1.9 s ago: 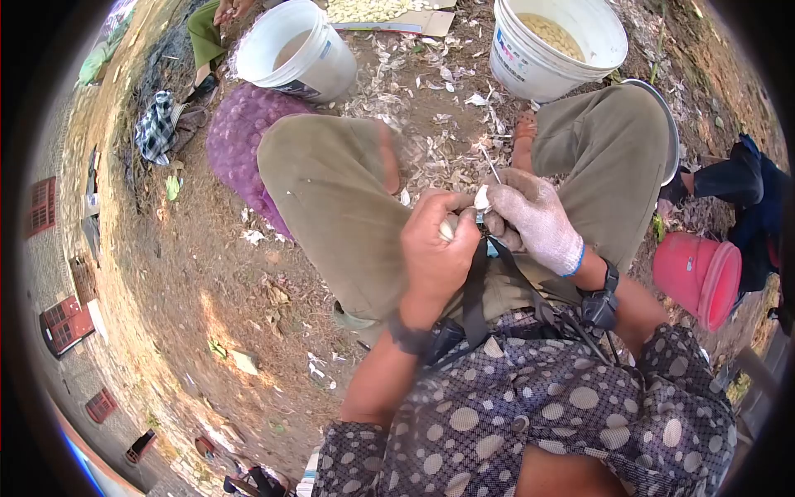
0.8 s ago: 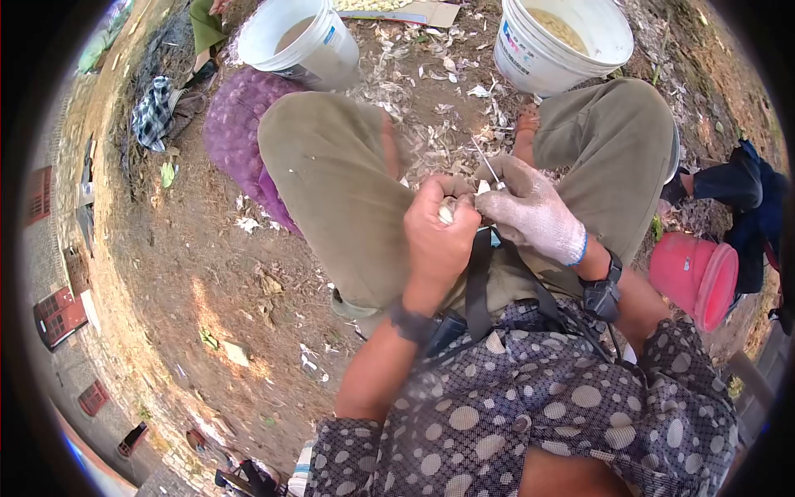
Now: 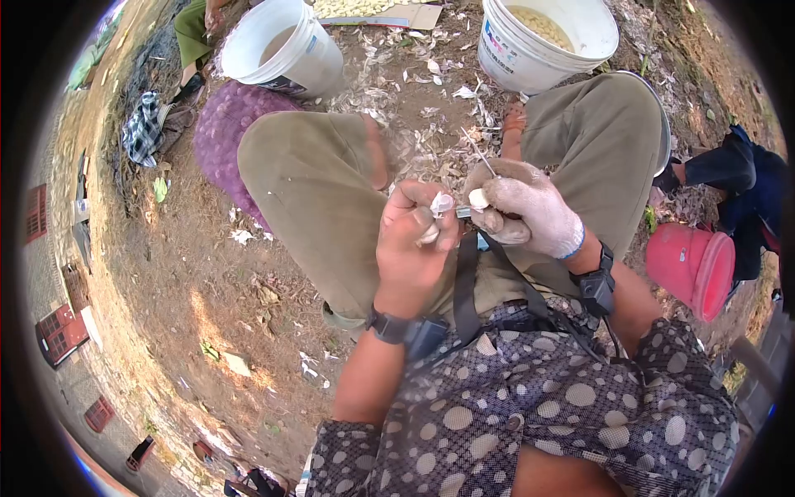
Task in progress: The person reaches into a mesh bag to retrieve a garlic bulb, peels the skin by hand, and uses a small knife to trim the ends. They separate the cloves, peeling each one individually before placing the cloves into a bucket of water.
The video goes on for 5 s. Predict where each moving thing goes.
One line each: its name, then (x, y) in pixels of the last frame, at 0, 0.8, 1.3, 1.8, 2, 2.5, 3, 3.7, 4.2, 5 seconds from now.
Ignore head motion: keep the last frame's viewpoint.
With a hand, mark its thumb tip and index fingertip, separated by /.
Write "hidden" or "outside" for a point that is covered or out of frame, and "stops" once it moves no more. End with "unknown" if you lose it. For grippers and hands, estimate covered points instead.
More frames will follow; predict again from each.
small knife: (491, 169) (477, 174) (486, 157) (486, 159) (541, 105) (584, 59) (465, 201) (465, 201) (465, 207) (470, 208)
garlic bulb: (430, 232) (429, 230) (420, 222) (435, 231) (436, 226) (438, 214) (440, 201) (451, 215) (455, 217) (442, 224)
garlic clove: (478, 199) (467, 192) (484, 165) (476, 171) (527, 111) hidden hidden hidden hidden hidden
left hand: (419, 206)/(431, 202) (451, 214)/(450, 213) (448, 211)/(431, 186) (459, 211)/(453, 212) (481, 225)/(475, 226) (426, 195)/(427, 174) (426, 191)/(442, 161) (406, 184)/(447, 163) (430, 193)/(449, 196) (409, 183)/(440, 196)
right hand: (489, 186)/(467, 191) (482, 189)/(465, 195) (497, 158)/(479, 179) (488, 170)/(472, 182) (538, 111)/(519, 128) (580, 59)/(565, 73) (447, 222)/(464, 195) (454, 231)/(458, 200) (456, 226)/(469, 217) (464, 224)/(467, 209)

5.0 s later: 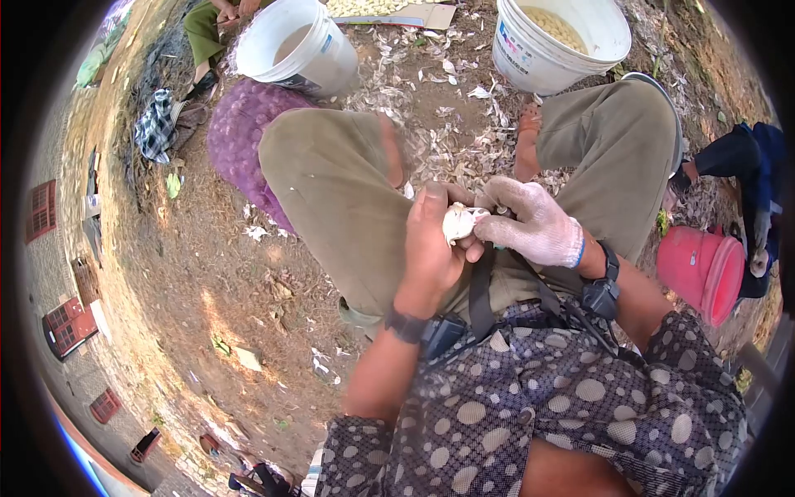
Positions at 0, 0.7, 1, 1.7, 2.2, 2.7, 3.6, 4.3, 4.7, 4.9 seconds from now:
small knife: (487, 209) (517, 176) (513, 188) (502, 192) (520, 165) (640, 10) (495, 187) (495, 202) (472, 201) (468, 206)
garlic bulb: (460, 224) (445, 226) (447, 228) (452, 233) (457, 238) (456, 230) (473, 200) (462, 212) (468, 214) (468, 221)
garlic clove: hidden (488, 189) (485, 194) (476, 201) (502, 190) hidden hidden hidden hidden hidden
left hand: (429, 183)/(458, 196) (431, 186)/(441, 188) (470, 204)/(472, 201) (466, 212)/(465, 207) (451, 209)/(449, 196) (451, 190)/(454, 196) (472, 211)/(475, 156) (439, 186)/(460, 188) (449, 190)/(456, 192) (453, 193)/(460, 195)
right hand: (481, 224)/(484, 209) (496, 192)/(490, 186) (490, 199)/(484, 189) (481, 210)/(483, 197) (512, 182)/(496, 187) (644, 10)/(628, 24) (480, 213)/(481, 186) (473, 229)/(480, 193) (466, 234)/(473, 198) (468, 234)/(474, 208)

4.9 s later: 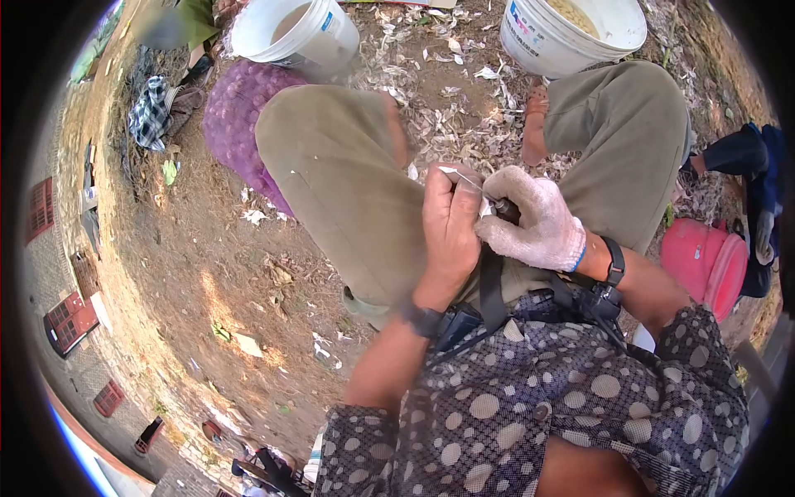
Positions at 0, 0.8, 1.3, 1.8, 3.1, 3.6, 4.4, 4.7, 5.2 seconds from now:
small knife: (484, 193) (513, 151) (521, 160) (525, 167) (511, 173) (525, 168) (513, 157) (515, 170) (557, 122)
garlic bulb: (483, 209) (482, 212) (488, 227) (451, 219) hidden hidden hidden hidden (455, 208)
garlic clove: hidden (505, 173) (500, 172) (491, 179) (489, 195) (483, 188) (502, 196) (501, 187) (531, 141)
left hand: (469, 179)/(474, 180) (463, 171)/(475, 170) (485, 186)/(486, 170) (478, 191)/(472, 185) (472, 200)/(471, 189) (466, 192)/(463, 179) (486, 202)/(485, 191) (483, 202)/(482, 190) (453, 188)/(451, 173)
right hand: (484, 223)/(490, 195) (515, 165)/(498, 167) (506, 178)/(498, 153) (511, 190)/(498, 167) (507, 197)/(503, 184) (504, 182)/(509, 168) (516, 180)/(499, 181) (505, 192)/(498, 184) (545, 147)/(534, 128)

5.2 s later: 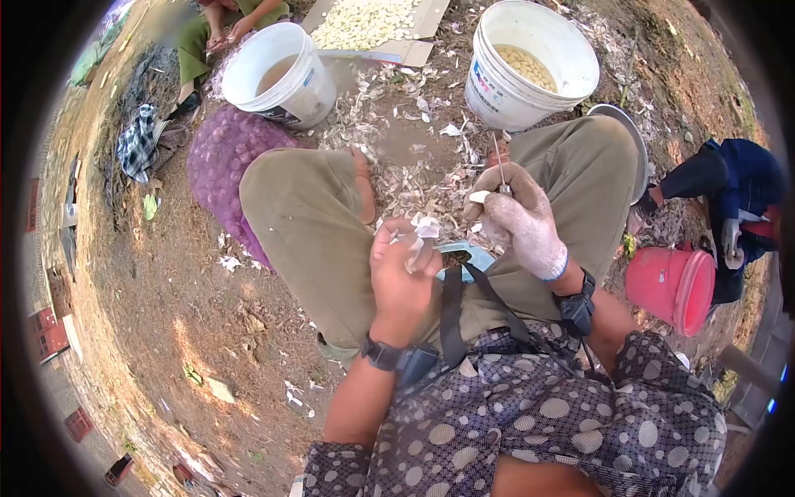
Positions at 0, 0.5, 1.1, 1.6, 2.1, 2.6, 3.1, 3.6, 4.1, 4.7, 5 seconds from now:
small knife: (502, 178) (617, 86) (554, 143) (489, 201) (465, 226) (449, 230) (464, 219) (467, 218) (492, 201) (477, 208) (470, 211)
garlic bulb: (416, 257) (414, 242) (427, 242) (437, 229) (448, 231) (443, 250) (432, 246) (444, 252) (436, 253) (429, 262) hidden
garlic clove: hidden hidden hidden hidden hidden hidden hidden hidden (469, 214) (439, 238) (443, 228)
left hand: (414, 240)/(412, 227) (422, 235)/(422, 222) (426, 222)/(428, 214) (418, 210)/(427, 196) (432, 220)/(441, 212) (425, 229)/(435, 227) (417, 225)/(425, 223) (433, 229)/(439, 228) (423, 222)/(428, 221) (422, 230)/(427, 239) (420, 225)/(424, 233)
right hand: (491, 201)/(482, 185) (607, 87)/(595, 85) (504, 199)/(492, 196) (470, 224)/(473, 205) (446, 250)/(456, 223) (449, 242)/(451, 239) (450, 221)/(450, 212) (459, 231)/(455, 224) (474, 207)/(470, 205) (445, 243)/(438, 230) (453, 227)/(451, 216)

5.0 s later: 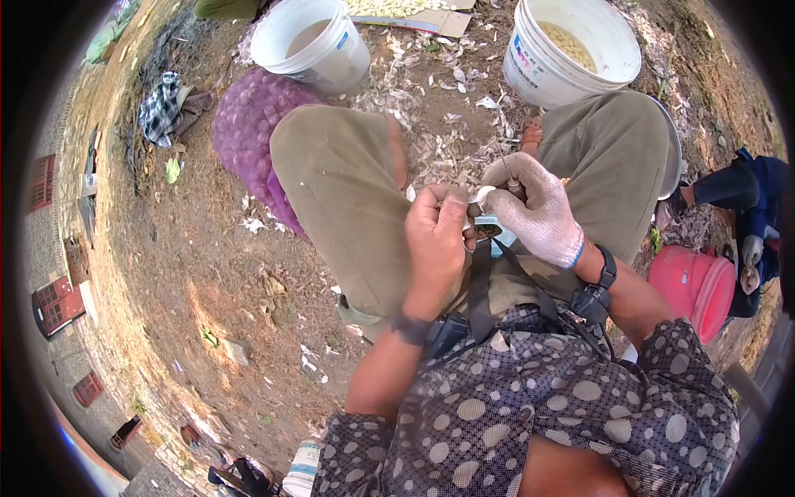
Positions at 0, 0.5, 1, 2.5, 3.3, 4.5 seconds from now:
small knife: (512, 180) (514, 184) (517, 173) (506, 181) (516, 199) (625, 88)
garlic clove: (483, 195) (485, 191) (493, 199) (496, 210) (501, 215) hidden
left hand: (459, 190)/(462, 199) (478, 199)/(471, 196) (489, 213)/(479, 210) (484, 227)/(487, 221) (485, 230)/(488, 223) (451, 199)/(452, 185)
right hand: (493, 196)/(492, 184) (499, 198)/(496, 184) (509, 196)/(493, 190) (506, 195)/(489, 200) (509, 223)/(502, 209) (613, 89)/(600, 90)

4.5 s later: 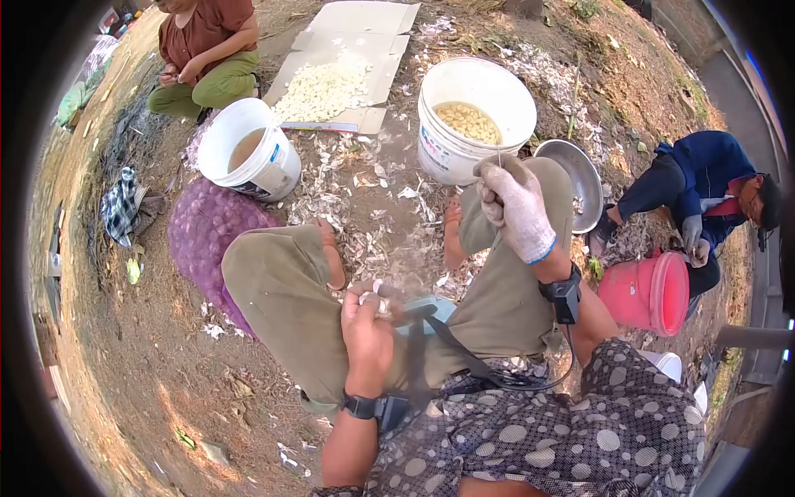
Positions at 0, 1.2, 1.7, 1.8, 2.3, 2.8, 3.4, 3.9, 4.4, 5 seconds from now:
small knife: (501, 163) (408, 289) (409, 291) (410, 292) (411, 287) (411, 277) (422, 274) (430, 236) stops
garlic bulb: (373, 299) (397, 291) (406, 299) (405, 301) (403, 294) (402, 291) (399, 285) (415, 308) hidden hidden
left hand: (374, 295)/(373, 284) (377, 283)/(382, 286) (392, 291)/(394, 293) (391, 290)/(393, 295) (383, 281)/(389, 293) (386, 293)/(380, 275) (398, 298)/(385, 272) (424, 322)/(405, 292) (619, 477)/(620, 478) outside/(615, 480)
right hand: (489, 169)/(480, 171) (394, 309)/(404, 281) (395, 313)/(405, 284) (395, 313)/(405, 286) (401, 301)/(401, 286) (406, 293)/(402, 284) (416, 275)/(410, 271) (431, 247)/(426, 250) stops

